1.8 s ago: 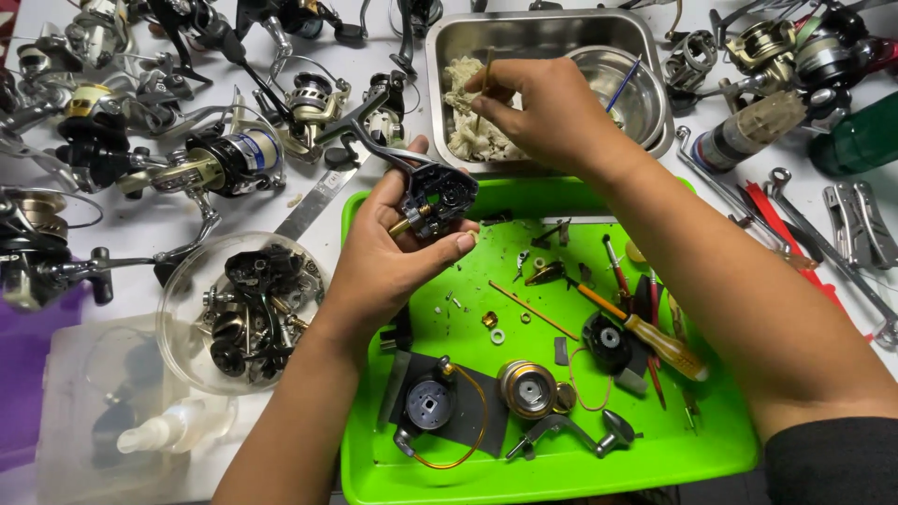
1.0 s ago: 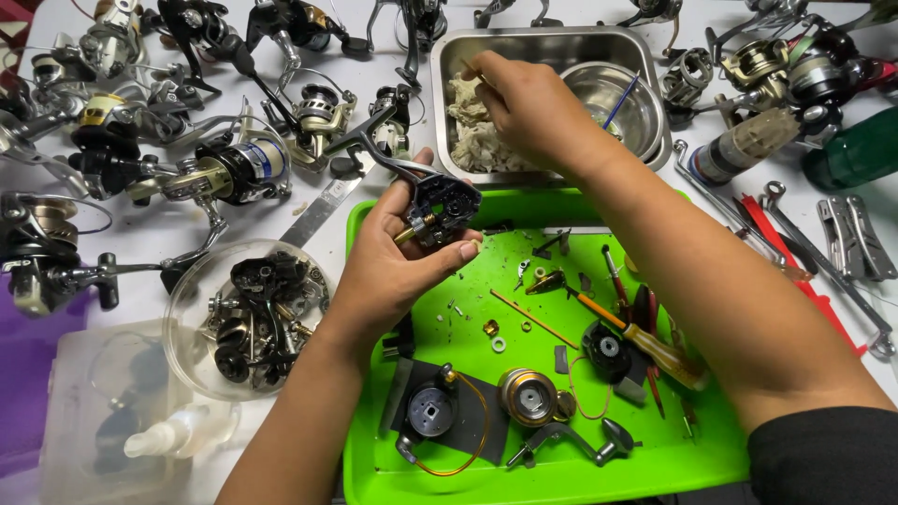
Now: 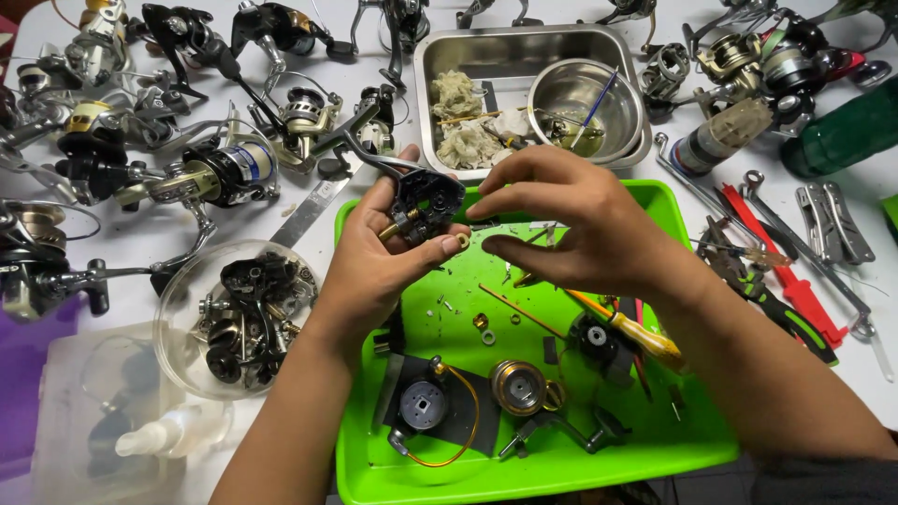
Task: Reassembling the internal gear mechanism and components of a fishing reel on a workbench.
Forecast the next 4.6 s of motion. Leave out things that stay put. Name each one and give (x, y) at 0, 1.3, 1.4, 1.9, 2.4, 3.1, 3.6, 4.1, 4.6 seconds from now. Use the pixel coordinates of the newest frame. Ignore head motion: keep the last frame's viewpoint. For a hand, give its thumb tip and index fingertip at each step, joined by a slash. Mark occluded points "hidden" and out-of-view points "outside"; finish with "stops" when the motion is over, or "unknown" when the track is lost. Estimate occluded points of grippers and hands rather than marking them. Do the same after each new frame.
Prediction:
black open fishing reel body: (425, 201) (471, 256) (472, 256) (470, 257) (466, 249) (465, 247) (467, 243) (427, 204) (429, 207)
small brass bushing ring: (462, 240) hidden hidden hidden hidden hidden hidden (421, 212) (423, 213)
left hand: (457, 238)/(419, 149) (482, 290)/(495, 222) (489, 294)/(493, 213) (486, 297)/(497, 225) (483, 284)/(488, 247) (482, 283)/(490, 241) (474, 266)/(471, 197) (436, 218)/(420, 166) (438, 219)/(422, 167)
right hand: (486, 243)/(474, 214) (478, 260)/(482, 251) (476, 262)/(480, 253) (468, 258)/(478, 262) (470, 257)/(467, 255) (479, 265)/(476, 260) (564, 189)/(561, 170) (529, 113)/(508, 110) (522, 112)/(518, 121)

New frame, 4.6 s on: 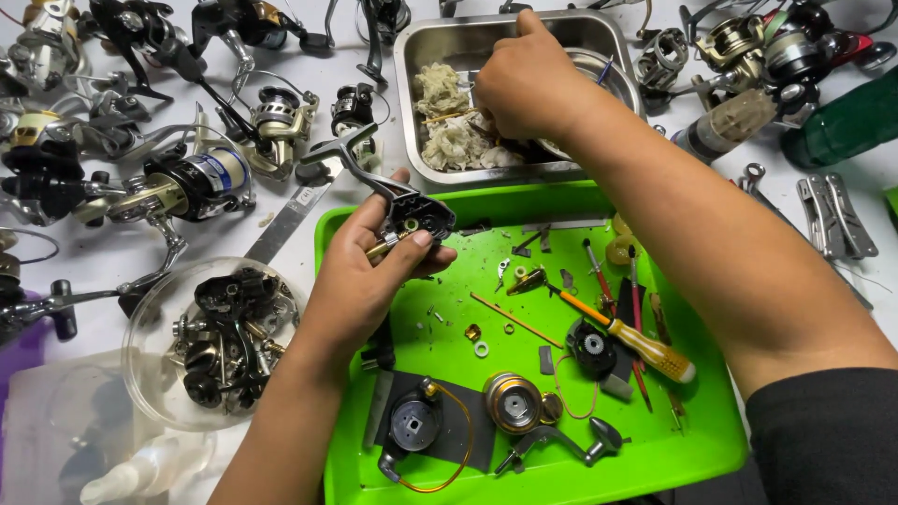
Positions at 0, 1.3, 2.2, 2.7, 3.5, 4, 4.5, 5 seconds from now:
black open fishing reel body: (417, 217) (414, 213) (412, 212) (434, 232) (480, 293) (476, 293) stops
thin wooden stick: (516, 321) (516, 321) (490, 312) (540, 244) (544, 244) (518, 285) (507, 305) (515, 305)
small brass bushing ring: (410, 224) (407, 220) (406, 218) (428, 237) (472, 295) (472, 292) hidden hidden
left hand: (426, 232)/(408, 173) (421, 227)/(402, 168) (420, 224)/(404, 166) (461, 268)/(431, 174) (494, 331)/(505, 277) (492, 331)/(494, 292) (490, 331)/(499, 254) (492, 331)/(499, 253)
right hand: (514, 106)/(509, 115) (508, 96)/(490, 74) (543, 323)/(524, 311) (555, 262)/(530, 235) (532, 272)/(544, 240) (506, 293)/(511, 274) (499, 305)/(501, 293) (503, 306)/(509, 297)

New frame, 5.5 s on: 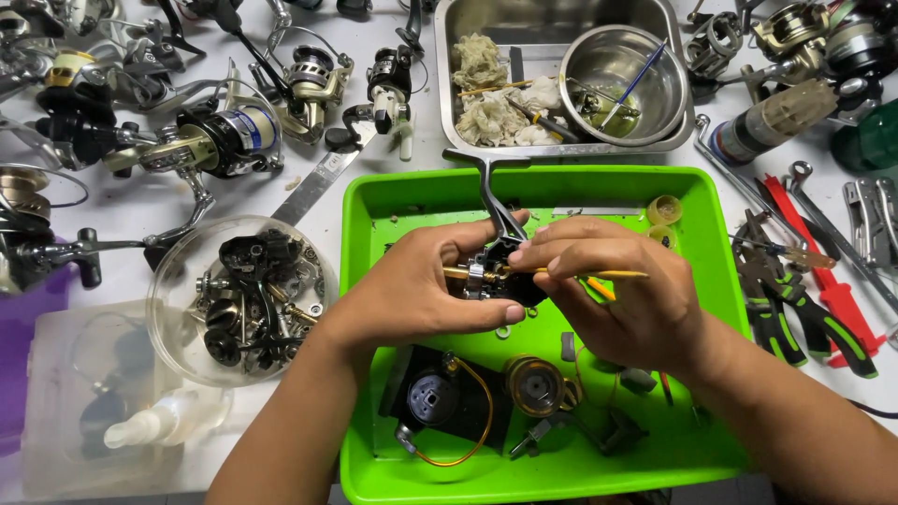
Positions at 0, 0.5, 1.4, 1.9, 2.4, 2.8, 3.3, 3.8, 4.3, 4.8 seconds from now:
right hand: (547, 282)/(554, 273) (548, 280)/(564, 268) (539, 284)/(542, 276) (540, 280)/(552, 267) (539, 281)/(546, 270) (537, 282)/(541, 270) (536, 286)/(533, 277) (540, 285)/(546, 275) stops

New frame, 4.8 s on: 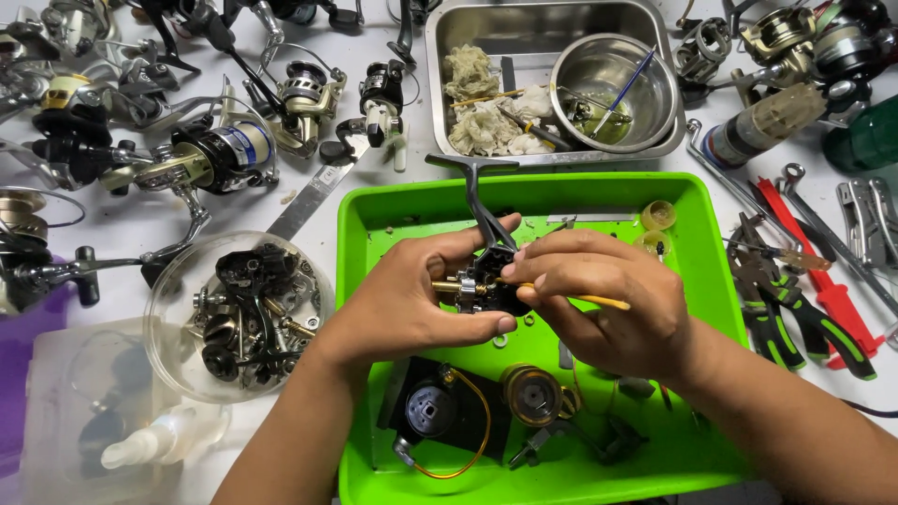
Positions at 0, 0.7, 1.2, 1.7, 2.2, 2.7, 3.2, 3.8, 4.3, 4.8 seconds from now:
black open fishing reel body: (494, 278) (494, 277) (494, 280) (494, 281) (493, 280) (496, 276) (496, 257) (442, 201) (430, 198) (430, 198)
thin wooden stick: (570, 293) (574, 294) (569, 303) (576, 296) (564, 307) (570, 304) (653, 234) (659, 84) (479, 59) (470, 65)
left hand: (511, 326)/(519, 229) (512, 327)/(520, 223) (513, 330)/(522, 230) (512, 331)/(523, 233) (514, 326)/(526, 238) (521, 321)/(525, 235) (513, 296)/(513, 216) (473, 233)/(447, 166) (462, 225)/(435, 162) (461, 224)/(434, 161)
right hand: (530, 296)/(540, 287) (536, 300)/(547, 284) (528, 306)/(534, 295) (533, 299)/(546, 289) (529, 305)/(530, 293) (538, 302)/(536, 291) (608, 240)/(642, 232) (585, 112)/(616, 96) (475, 89)/(478, 76) (469, 97)/(471, 82)

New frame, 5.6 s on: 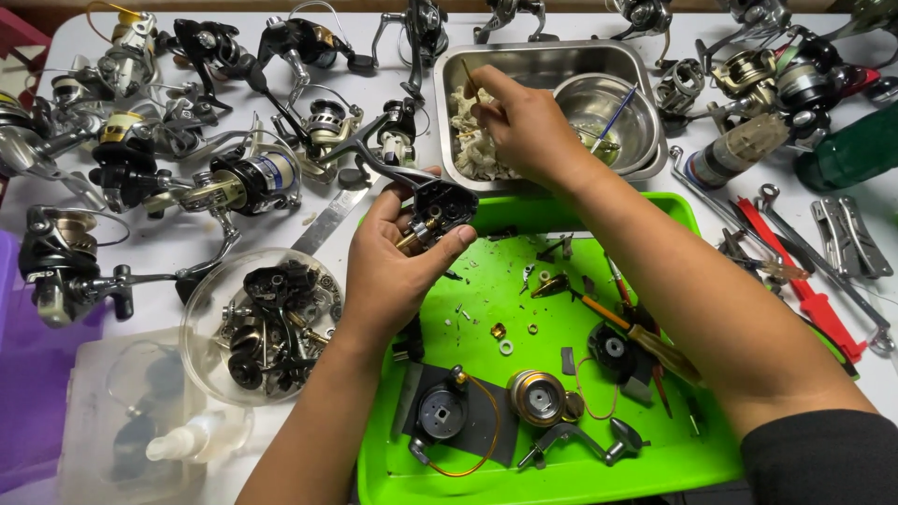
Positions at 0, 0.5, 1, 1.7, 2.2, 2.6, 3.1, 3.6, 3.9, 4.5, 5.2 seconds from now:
black open fishing reel body: (441, 206) (440, 206) (439, 206) (437, 206) (437, 206) (442, 208) (474, 237) (476, 235) (473, 235) (470, 226) (481, 236)
thin wooden stick: (471, 87) (487, 78) (480, 80) (486, 78) (497, 65) (493, 134) stops
left hand: (470, 229)/(442, 176) (467, 229)/(440, 175) (467, 228)/(438, 174) (466, 229)/(436, 175) (468, 228)/(438, 176) (470, 231)/(442, 180) (496, 265)/(478, 203) (496, 264)/(479, 203) (494, 262)/(477, 202) (490, 255)/(465, 204) (496, 266)/(473, 212)
right hand: (480, 113)/(472, 99) (489, 107)/(471, 73) (472, 110)/(476, 88) (472, 108)/(486, 88) (476, 100)/(492, 76) (491, 113)/(497, 80) (557, 152)/(563, 155) (584, 283)/(564, 241) (608, 286)/(579, 260) (639, 262)/(620, 240) (631, 351)/(628, 337)

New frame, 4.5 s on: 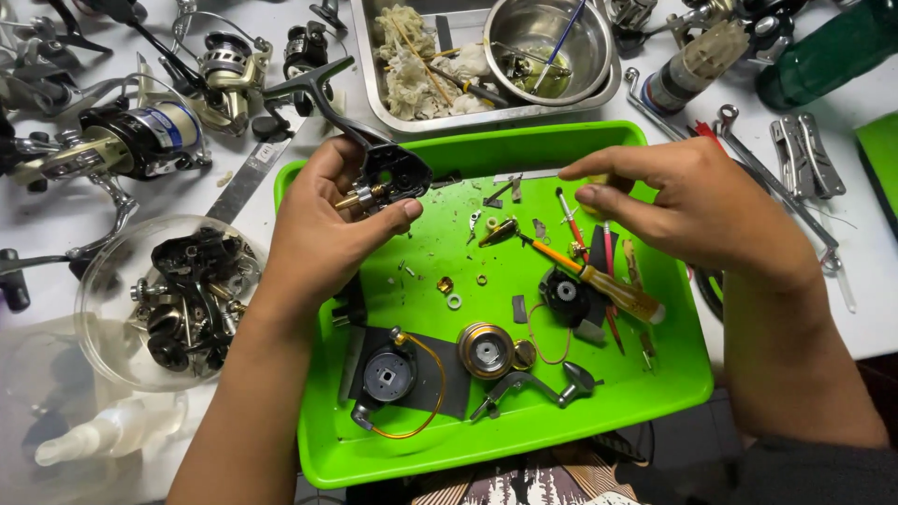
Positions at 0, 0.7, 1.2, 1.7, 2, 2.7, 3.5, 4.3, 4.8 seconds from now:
black open fishing reel body: (394, 174) (409, 185) (409, 187) (431, 209) (443, 230) (438, 243) stops
small round silver gear: (565, 290) (565, 290) (567, 287) (575, 275) (484, 233) (449, 251) stops
left hand: (418, 206)/(388, 149) (427, 218)/(399, 158) (429, 221)/(405, 160) (439, 245)/(415, 175) (450, 272)/(438, 199) (452, 282)/(454, 241) (454, 280)/(447, 234) (454, 282)/(442, 238) (453, 282)/(449, 226)
right hand: (583, 202)/(563, 179) (582, 296)/(578, 282) (584, 293)/(572, 278) (589, 289)/(578, 268) (498, 244)/(492, 229) (461, 266)/(460, 248) (466, 265)/(450, 261) (452, 260)/(447, 251) (477, 271)/(443, 251)

